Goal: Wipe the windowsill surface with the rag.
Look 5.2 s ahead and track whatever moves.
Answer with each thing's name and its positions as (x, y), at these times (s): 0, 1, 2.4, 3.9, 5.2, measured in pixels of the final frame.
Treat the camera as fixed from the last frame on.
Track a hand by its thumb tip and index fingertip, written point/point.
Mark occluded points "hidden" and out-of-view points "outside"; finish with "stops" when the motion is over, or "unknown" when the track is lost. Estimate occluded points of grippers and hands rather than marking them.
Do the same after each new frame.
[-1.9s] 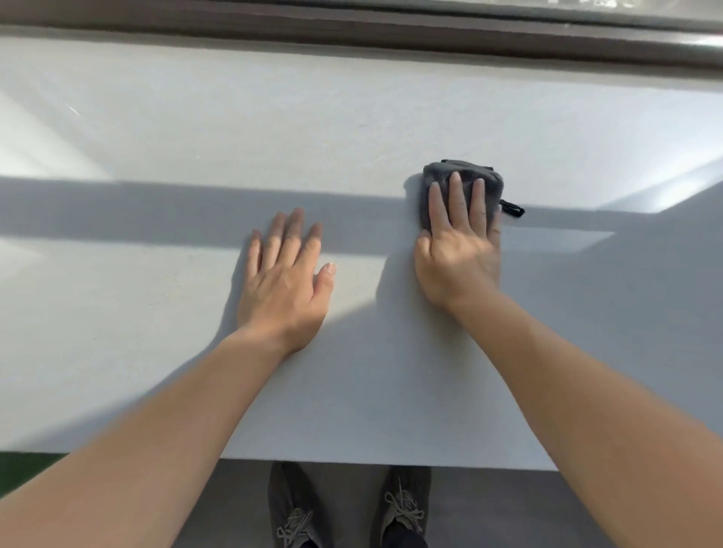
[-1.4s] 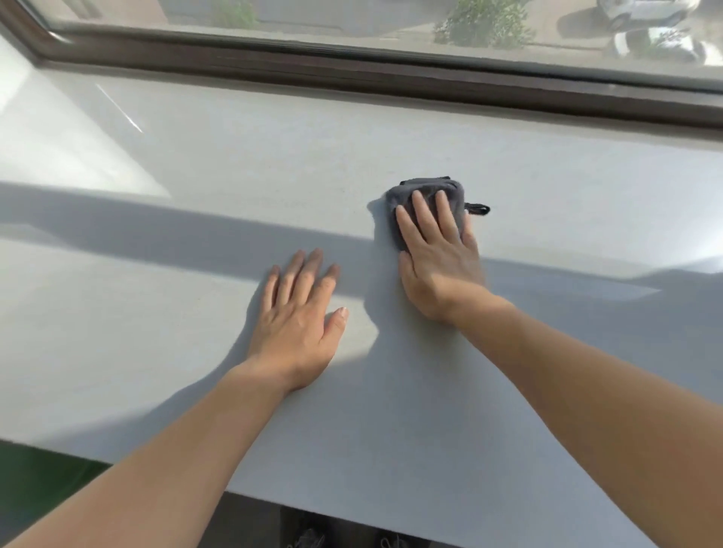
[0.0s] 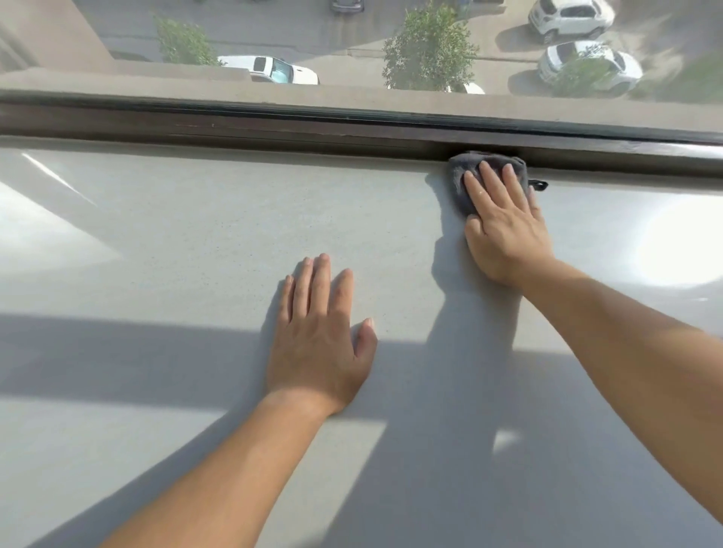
dark gray rag: (489, 184) (559, 217) (498, 345) (580, 396) (681, 541)
left hand: (363, 320)/(342, 269) (449, 372)/(419, 325) (388, 411)/(364, 357) (360, 522)/(337, 446) outside/(457, 513)
right hand: (475, 219)/(470, 174) (529, 255)/(527, 207) (509, 406)/(476, 354) (551, 442)/(554, 375) outside/(641, 524)

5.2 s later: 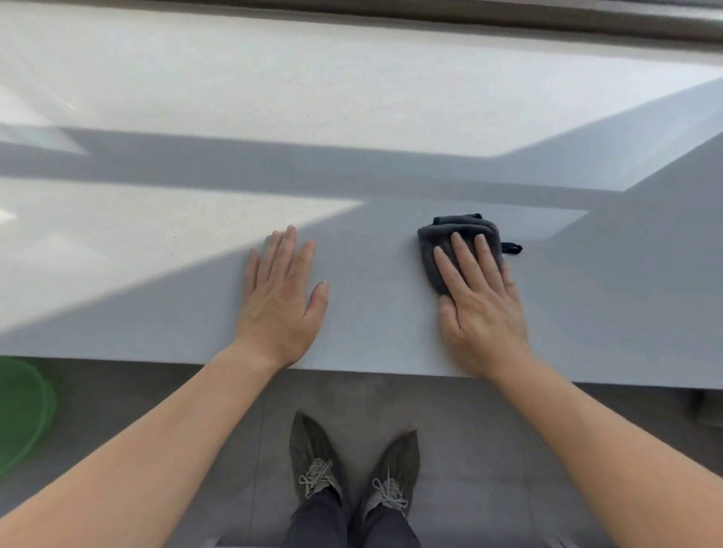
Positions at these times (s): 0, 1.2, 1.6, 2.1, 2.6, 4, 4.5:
dark gray rag: (460, 252) (485, 116) (473, 77) (490, 34) (532, 40) (506, 164) (521, 202)
left hand: (321, 281)/(307, 236) (391, 154)/(376, 108) (396, 146)/(379, 106) (395, 149)/(379, 108) (394, 147)/(377, 109) (439, 173)/(418, 139) (449, 236)/(430, 200)
right hand: (446, 300)/(441, 250) (475, 150)/(466, 116) (467, 110)/(456, 78) (480, 64)/(476, 31) (504, 71)/(512, 37) (505, 211)/(483, 175) (524, 247)/(502, 210)

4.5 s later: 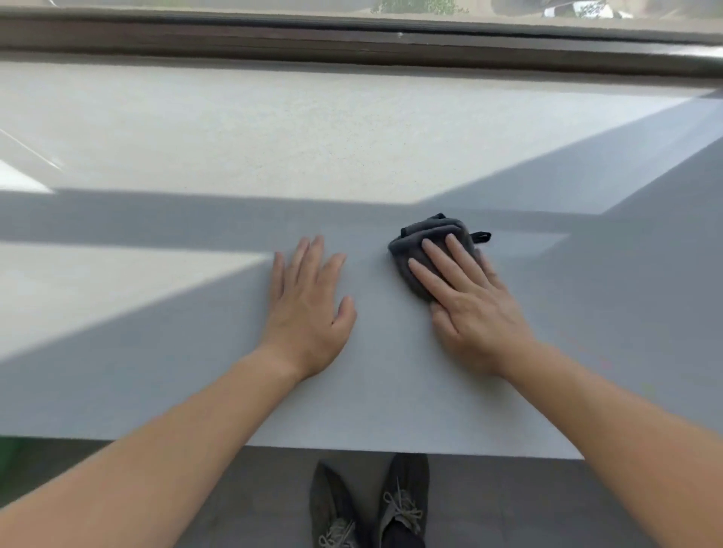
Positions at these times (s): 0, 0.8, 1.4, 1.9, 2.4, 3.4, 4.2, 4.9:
dark gray rag: (434, 254) (399, 382) (553, 261) (504, 197) (472, 166) (463, 92) (506, 133) (547, 166)
left hand: (346, 296)/(336, 254) (334, 342)/(324, 287) (400, 299)/(382, 249) (397, 281)/(380, 257) (410, 231)/(390, 189) (433, 186)/(412, 147) (433, 185)/(412, 147) (467, 238)/(446, 199)
right hand: (436, 302)/(418, 261) (407, 450)/(381, 395) (521, 299)/(525, 250) (480, 238)/(473, 195) (462, 208)/(446, 170) (464, 126)/(449, 93) (511, 171)/(488, 140) (533, 209)/(519, 169)

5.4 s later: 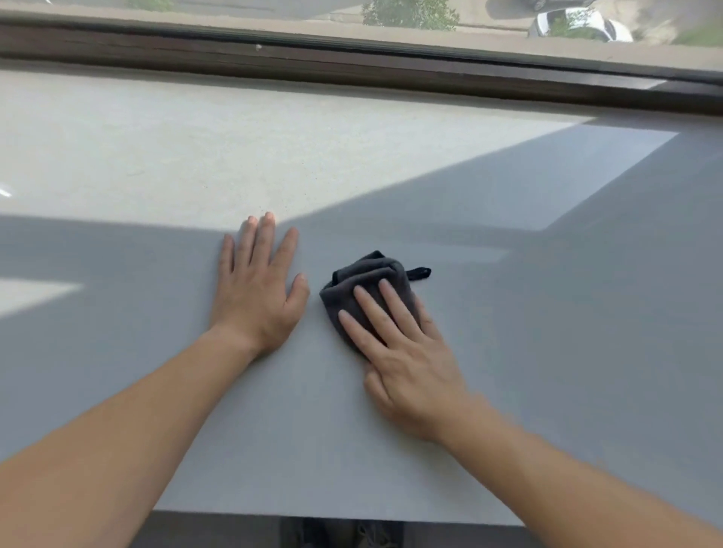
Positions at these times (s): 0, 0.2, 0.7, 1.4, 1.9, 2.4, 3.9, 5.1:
dark gray rag: (369, 301) (445, 260) (453, 338) (506, 386) (516, 256) (498, 188) (480, 135) (522, 218)
left hand: (299, 275)/(288, 228) (300, 274)/(288, 227) (300, 389)/(302, 332) (338, 378)/(330, 322) (382, 321)/(364, 266) (385, 316)/(367, 271) (382, 207)/(364, 172) (462, 275)/(434, 237)
right hand: (373, 364)/(349, 310) (430, 307)/(424, 255) (422, 386)/(426, 325) (497, 440)/(489, 378) (495, 296)/(490, 248) (470, 219)/(472, 180) (472, 170)/(460, 134) (518, 267)/(497, 223)

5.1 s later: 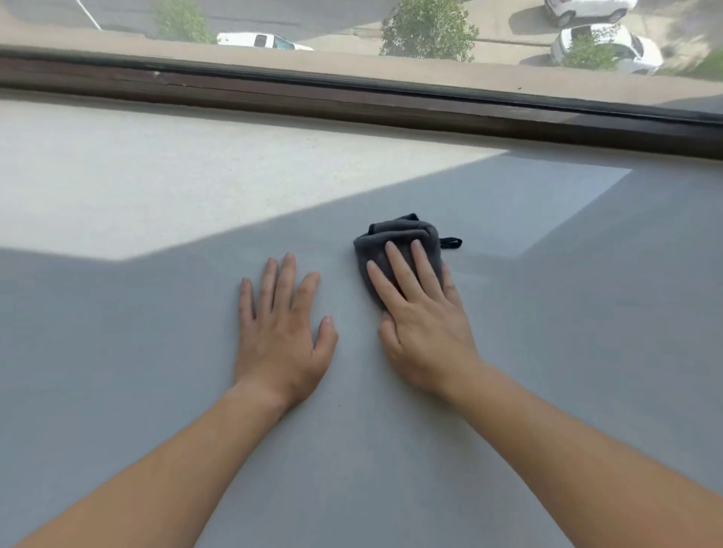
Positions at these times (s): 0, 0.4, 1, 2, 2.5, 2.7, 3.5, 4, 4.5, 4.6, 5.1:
dark gray rag: (399, 259) (407, 273) (408, 346) (490, 476) (550, 443) (513, 422) (488, 271) (489, 170) (556, 162) (553, 173) (539, 217)
left hand: (325, 318)/(310, 274) (324, 318)/(309, 274) (300, 413)/(291, 349) (312, 435)/(311, 366) (394, 403)/(388, 339) (405, 378)/(395, 318) (405, 377)/(396, 325) (421, 287)/(404, 233) (420, 287)/(405, 235) (419, 287)/(405, 234) (474, 295)/(454, 244)
right hand: (389, 312)/(376, 262) (395, 327)/(384, 274) (414, 408)/(392, 348) (453, 533)/(460, 455) (518, 504)/(514, 430) (520, 486)/(492, 419) (497, 317)/(469, 271) (483, 206)/(469, 169) (544, 195)/(539, 157) (526, 206)/(522, 166) (539, 262)/(518, 219)

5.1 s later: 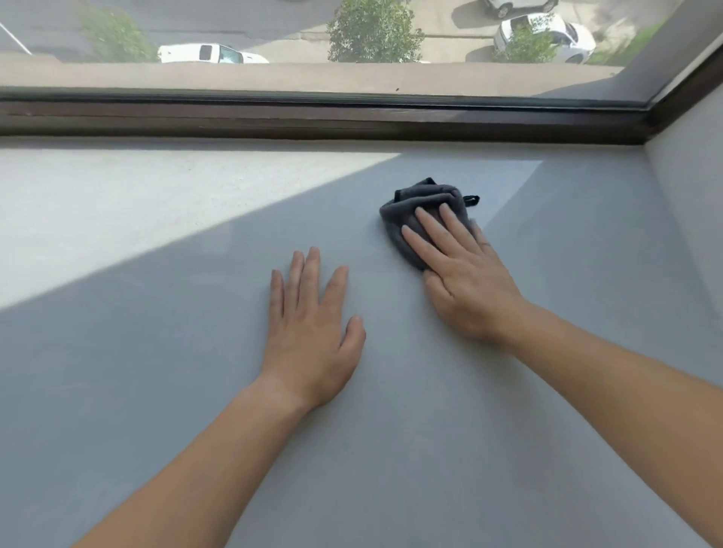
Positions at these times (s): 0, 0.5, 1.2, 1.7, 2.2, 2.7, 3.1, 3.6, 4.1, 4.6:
dark gray rag: (426, 221) (460, 247) (443, 379) (444, 456) (486, 502) (516, 529) (610, 486) (598, 429) (581, 242) (517, 178)
left hand: (355, 314)/(340, 260) (370, 324)/(354, 268) (378, 320)/(355, 272) (355, 474)/(333, 396) (357, 478)/(333, 398) (361, 473)/(333, 398) (410, 487)/(381, 405) (447, 378)/(422, 323) (446, 319)/(419, 267) (470, 281)/(443, 232)
right hand: (429, 268)/(408, 224) (467, 296)/(442, 251) (447, 454)/(420, 391) (461, 539)/(427, 470) outside/(471, 509) (473, 542)/(479, 458) (580, 501)/(586, 424) (586, 462)/(576, 397) (555, 252)/(563, 210) (496, 194)/(496, 154)

